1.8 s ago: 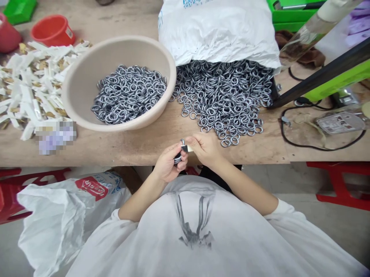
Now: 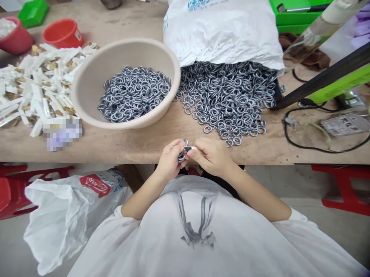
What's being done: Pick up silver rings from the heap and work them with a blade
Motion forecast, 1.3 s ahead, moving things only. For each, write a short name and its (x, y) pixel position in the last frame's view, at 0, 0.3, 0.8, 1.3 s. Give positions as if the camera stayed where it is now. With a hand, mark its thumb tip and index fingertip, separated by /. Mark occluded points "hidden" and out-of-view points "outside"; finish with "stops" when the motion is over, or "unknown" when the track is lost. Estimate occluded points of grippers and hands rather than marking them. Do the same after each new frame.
small white-handled blade: (191, 148) (192, 148) (200, 119) (204, 129)
left hand: (188, 143)/(183, 149) (189, 146)/(185, 152) (187, 148)/(189, 142) (190, 137)/(189, 143)
right hand: (187, 151)/(201, 157) (187, 150)/(200, 158) (200, 123)/(202, 120) (193, 132)/(198, 137)

